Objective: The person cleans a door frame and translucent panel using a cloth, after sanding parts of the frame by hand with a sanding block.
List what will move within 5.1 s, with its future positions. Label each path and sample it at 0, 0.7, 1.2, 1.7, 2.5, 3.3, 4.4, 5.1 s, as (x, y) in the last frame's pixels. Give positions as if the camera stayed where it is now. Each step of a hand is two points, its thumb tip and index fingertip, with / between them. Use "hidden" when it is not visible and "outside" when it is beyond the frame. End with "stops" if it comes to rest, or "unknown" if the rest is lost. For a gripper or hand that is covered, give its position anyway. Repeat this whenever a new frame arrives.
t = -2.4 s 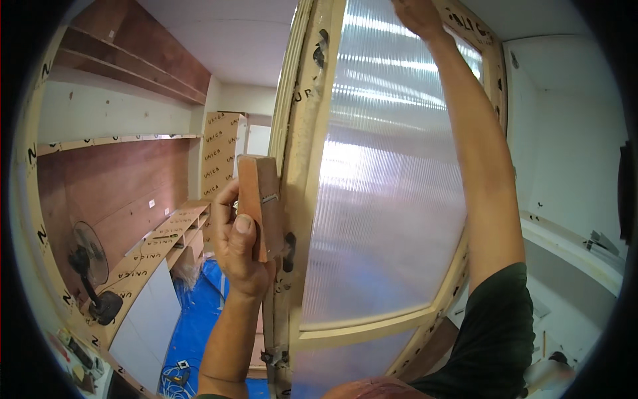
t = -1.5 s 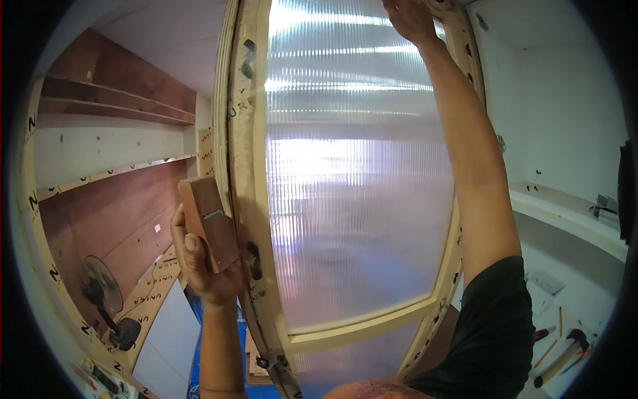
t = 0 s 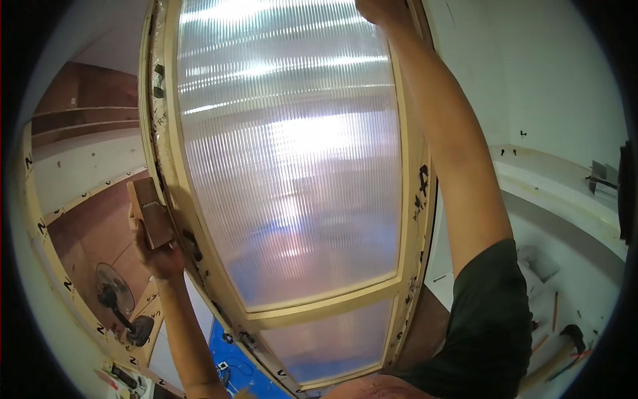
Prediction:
small brown wooden block plane: (152, 211) (155, 214) (157, 216) (154, 221) (152, 226) (153, 226) stops
left hand: (133, 227)/(141, 204) (137, 220)/(145, 200) (135, 227)/(145, 200) (133, 235)/(143, 206) (130, 244)/(144, 214) (130, 246)/(146, 213) (142, 240)/(150, 212) (137, 235)/(150, 208)

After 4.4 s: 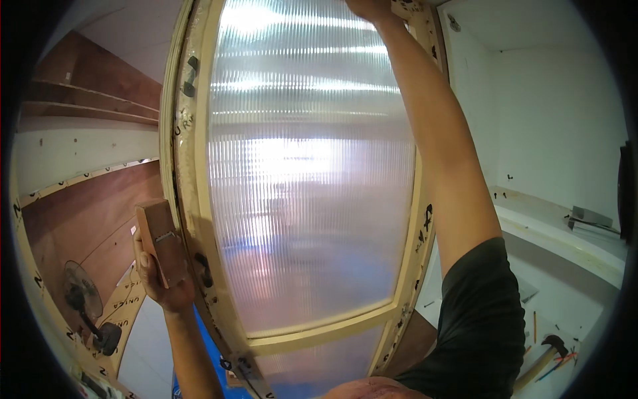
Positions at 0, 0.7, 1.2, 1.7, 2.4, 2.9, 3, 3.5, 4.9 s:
small brown wooden block plane: (162, 242) (162, 242) (162, 242) (165, 239) (166, 237) (167, 241) (167, 240) (258, 28) (353, 126)
left hand: (141, 258)/(148, 224) (139, 254)/(152, 221) (139, 252)/(152, 220) (141, 251)/(156, 219) (136, 255)/(151, 219) (142, 255)/(155, 216) (142, 254)/(155, 217) (239, 29)/(253, 16) (340, 140)/(370, 92)
right hand: outside (299, 3)/outside outside outside outside outside outside (408, 72)/(411, 59) (391, 171)/(393, 162)

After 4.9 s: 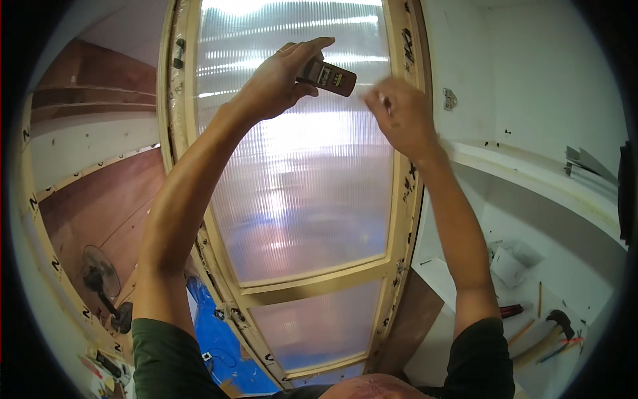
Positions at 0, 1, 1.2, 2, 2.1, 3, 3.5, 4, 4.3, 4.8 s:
small brown wooden block plane: (321, 74) outside outside hidden hidden hidden hidden hidden hidden outside
left hand: (313, 89)/(331, 41) outside outside outside outside outside outside outside outside outside
right hand: (365, 114)/(368, 106) (384, 104)/(393, 90) (381, 105)/(390, 90) (385, 105)/(393, 92) (386, 105)/(394, 92) (388, 105)/(397, 92) (388, 106)/(395, 92) stops

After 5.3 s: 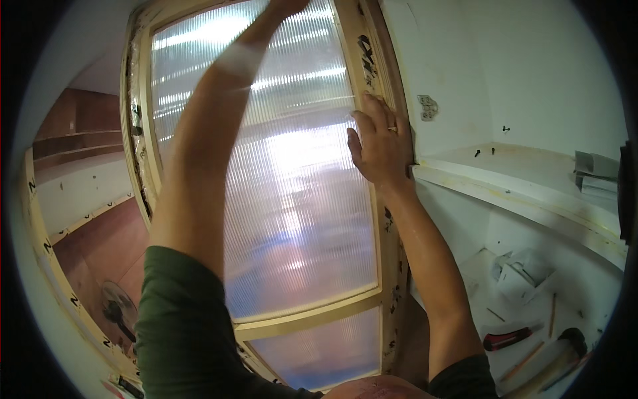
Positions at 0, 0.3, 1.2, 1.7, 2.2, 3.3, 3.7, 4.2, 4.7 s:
small brown wooden block plane: hidden hidden hidden hidden (267, 27) (295, 44) (317, 37) (360, 67) (375, 76)
left hand: outside outside outside outside (275, 27)/(254, 28) (318, 48)/(294, 31) (344, 40)/(325, 22) (352, 87)/(353, 57) (361, 113)/(369, 67)
right hand: (351, 132)/(354, 116) (350, 131)/(354, 117) (351, 132)/(354, 118) (355, 129)/(363, 102) (339, 43)/(349, 22) (339, 36)/(346, 19) (363, 39)/(359, 25) (366, 72)/(355, 61) (377, 67)/(367, 60)

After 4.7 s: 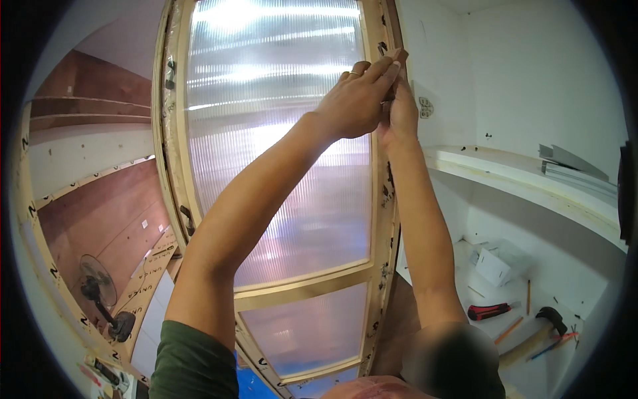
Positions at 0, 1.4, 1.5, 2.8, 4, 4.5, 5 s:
small brown wooden block plane: (393, 76) (378, 28) (379, 28) hidden (256, 235) (173, 250) (130, 310)
left hand: (379, 102)/(391, 68) (175, 201)/(171, 180) (175, 201)/(171, 180) (176, 209)/(164, 179) (229, 267)/(198, 202) (196, 270)/(152, 221) (142, 313)/(116, 292)
right hand: (396, 70)/(385, 63) (364, 36)/(382, 24) (365, 34)/(383, 21) outside (251, 250)/(252, 202) (294, 115)/(309, 82) (344, 10)/outside

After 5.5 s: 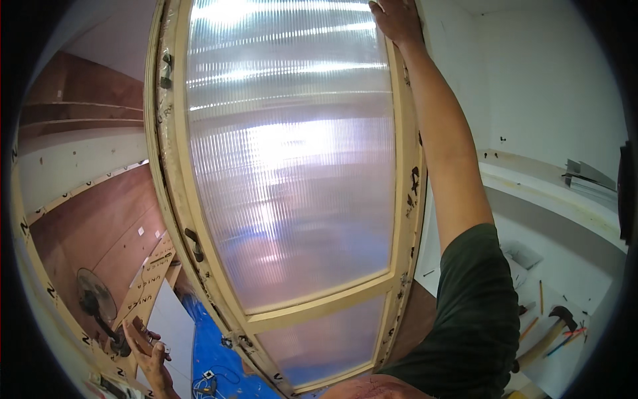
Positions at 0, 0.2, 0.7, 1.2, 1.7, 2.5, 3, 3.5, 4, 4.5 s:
small brown wooden block plane: (146, 337) (153, 336) (270, 142) (397, 60) (407, 17) (398, 5) (399, 7) (400, 10) (401, 12) (397, 8)
left hand: (159, 344)/(125, 321) (166, 341)/(134, 317) (262, 150)/(249, 111) (384, 40)/(353, 34) (187, 168)/(169, 137) (204, 198)/(188, 178) (192, 203)/(179, 167) (188, 213)/(180, 172) (187, 217)/(185, 177) (184, 218)/(184, 178)
right hand: (374, 1)/outside outside (312, 158)/(309, 100) (403, 72)/(395, 50) (412, 20)/(414, 16) (390, 4)/(398, 3) outside outside (391, 15)/(403, 8) (387, 7)/outside

